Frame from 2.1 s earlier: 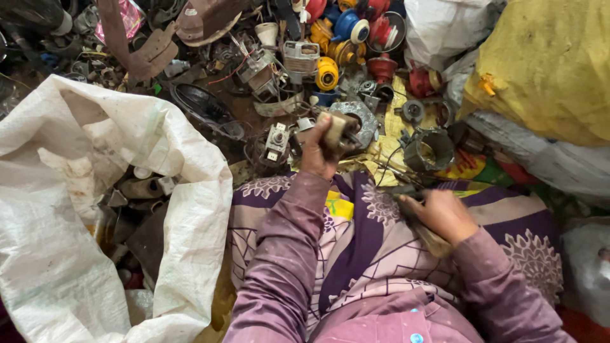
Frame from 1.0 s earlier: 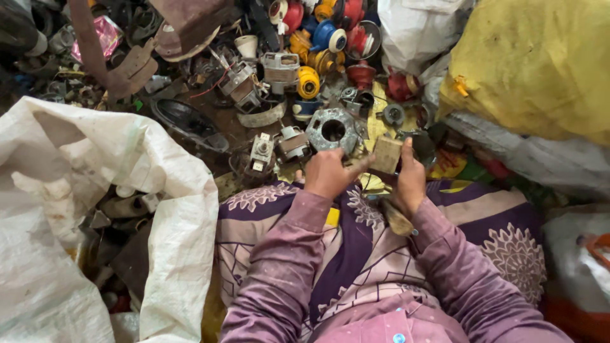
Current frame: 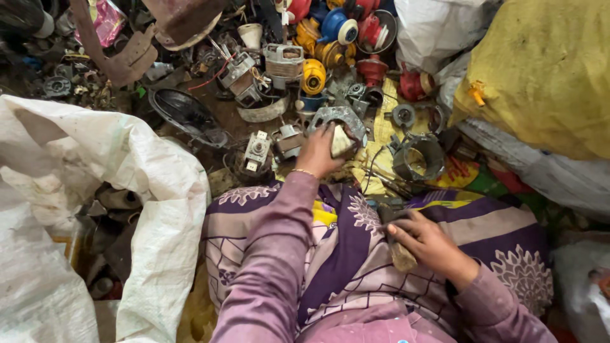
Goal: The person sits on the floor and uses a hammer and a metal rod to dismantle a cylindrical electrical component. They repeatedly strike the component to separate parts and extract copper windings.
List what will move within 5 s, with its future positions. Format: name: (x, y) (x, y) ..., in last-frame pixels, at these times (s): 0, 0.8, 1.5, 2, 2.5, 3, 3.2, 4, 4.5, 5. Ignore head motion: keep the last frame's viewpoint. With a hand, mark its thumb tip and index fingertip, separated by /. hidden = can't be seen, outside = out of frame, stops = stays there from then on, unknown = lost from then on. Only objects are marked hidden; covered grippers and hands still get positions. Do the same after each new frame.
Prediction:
hammer with wooden handle: (396, 238) (411, 225) (452, 163) (382, 185) (524, 137) (404, 190) (400, 182) (403, 187) (413, 169) (449, 159)
left hand: (345, 156)/(331, 113) (331, 149)/(330, 123) (343, 158)/(331, 121) (341, 157)/(332, 125) (343, 159)/(330, 124) (343, 160)/(320, 125) (344, 158)/(324, 128) (345, 161)/(332, 128) (348, 162)/(334, 132) (346, 162)/(337, 131)
right hand: (390, 232)/(385, 230) (424, 217)/(405, 216) (433, 219)/(461, 166) (372, 191)/(376, 183) (450, 179)/(458, 159) (390, 183)/(389, 186) (385, 183)/(386, 189) (386, 186)/(388, 187) (396, 195)/(405, 180) (424, 191)/(425, 178)

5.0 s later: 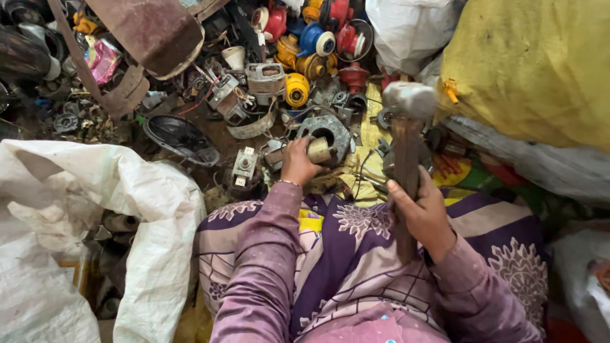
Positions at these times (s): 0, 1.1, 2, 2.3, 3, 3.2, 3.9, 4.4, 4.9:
cylindrical motor stator with copper windings: (319, 151) (333, 152) (318, 159) (316, 167) (320, 167) (324, 162) (323, 169) (324, 165) (308, 169)
hammer with wooden handle: (407, 157) (461, 183) (502, 252) (374, 221) (375, 218) (483, 211) (502, 221) (399, 217) (363, 222)
left hand: (326, 168)/(313, 139) (338, 164)/(325, 140) (334, 166)/(310, 134) (338, 173)/(312, 139) (340, 176)/(319, 145) (339, 168)/(315, 139) (343, 174)/(320, 141) (340, 177)/(315, 142) (340, 179)/(311, 143)
right hand: (390, 190)/(393, 177) (447, 208)/(436, 183) (428, 258)/(427, 246) (364, 226)/(370, 229) (364, 222)/(369, 232) (451, 251)/(435, 236) (472, 259)/(445, 244) (398, 216)/(393, 236) (357, 222)/(363, 241)

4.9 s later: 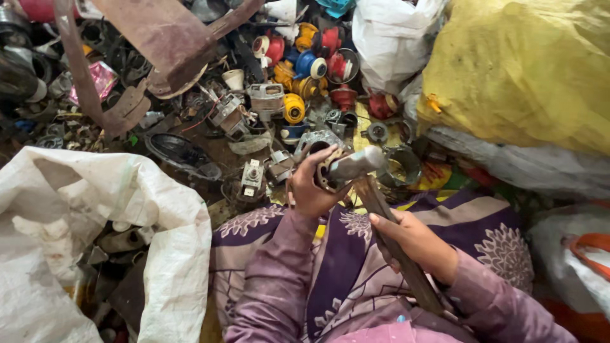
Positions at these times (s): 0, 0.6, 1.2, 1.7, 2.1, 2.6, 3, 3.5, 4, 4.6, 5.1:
cylindrical motor stator with copper windings: (331, 172) (343, 171) (343, 173) (315, 159) (313, 159) (333, 167) (330, 166) (364, 176) (389, 324) outside outside
hammer with wooden handle: (383, 217) (481, 196) (520, 215) (412, 211) (397, 245) hidden hidden hidden (402, 203) stops
left hand: (359, 180)/(333, 148) (361, 182)/(339, 153) (358, 178)/(342, 154) (318, 159)/(306, 144) (287, 156)/(307, 141) (315, 161)/(330, 147) (310, 156)/(323, 151) (349, 180)/(355, 162) outside/(387, 306) outside outside/(397, 294)
right hand: (379, 216)/(384, 235) (439, 214)/(433, 216) (464, 225)/(457, 220) (398, 217)/(403, 223) (380, 226)/(391, 223) (339, 183)/(350, 170) (333, 183)/(341, 173) (374, 189)/(386, 185) (394, 329)/(395, 307) outside outside/(435, 342)

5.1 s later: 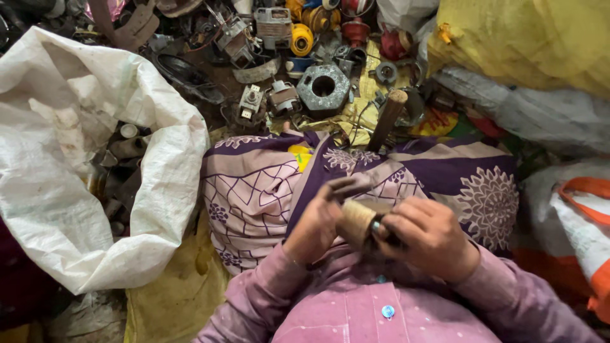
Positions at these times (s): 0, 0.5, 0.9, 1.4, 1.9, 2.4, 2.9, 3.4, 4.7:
cylindrical motor stator with copper windings: (360, 225) (344, 194) (355, 225) (330, 207) (334, 207) (343, 205) (359, 215) (368, 275) (252, 98)
left hand: (354, 224)/(364, 184) (337, 213)/(345, 165) (368, 256)/(360, 186) (343, 237)/(327, 172) (328, 232)/(321, 167) (340, 204)/(338, 182) (356, 231)/(341, 184) (362, 296)/(373, 219) (255, 111)/(246, 81)
right hand: (383, 232)/(388, 220) (361, 245)/(363, 214) (369, 265)/(382, 188) (357, 225)/(342, 211) (361, 217)/(347, 209) (378, 220)/(379, 206) (375, 235)/(382, 216) (371, 289)/(358, 263) (507, 137)/(503, 135)

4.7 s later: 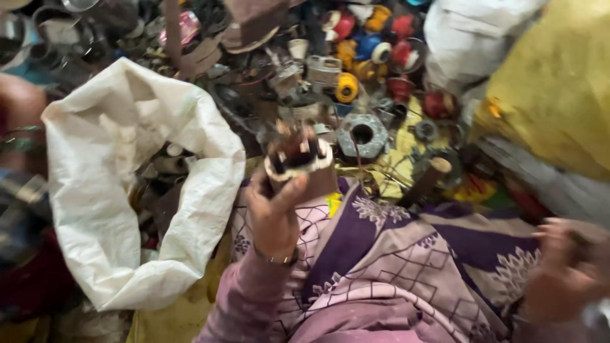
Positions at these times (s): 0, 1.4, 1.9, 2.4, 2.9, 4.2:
cylindrical motor stator with copper windings: (301, 170) (370, 148) (369, 147) (360, 154) (359, 150) (356, 125)
hammer with wooden handle: (424, 183) (443, 199) (436, 167) (400, 140) (471, 117) (410, 176)
left hand: (304, 184)/(296, 150) (368, 164)/(361, 133) (369, 163)/(363, 135) (360, 167)/(355, 141) (358, 165)/(355, 140) (356, 149)/(356, 118)
right hand: (554, 229)/(550, 226) (399, 215)/(405, 209) (439, 187)/(453, 182) (392, 155)/(409, 137) (437, 149)/(465, 123) (396, 173)/(402, 169)

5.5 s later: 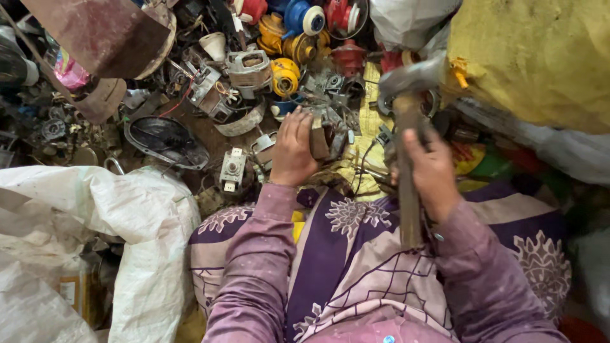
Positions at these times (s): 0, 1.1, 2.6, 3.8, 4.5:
cylindrical motor stator with copper windings: (319, 139) (323, 145) (321, 145) (303, 137) (309, 136)
hammer with wooden handle: (409, 148) (394, 164) (373, 219) stops
left hand: (310, 142)/(312, 113) (339, 167)/(311, 120) (298, 136)/(312, 126) (266, 125)/(316, 119) (272, 127)/(319, 123)
right hand: (407, 136)/(404, 127) (386, 175)/(392, 140) (348, 180)/(363, 144) (399, 132)/(377, 134) (392, 132)/(378, 138)

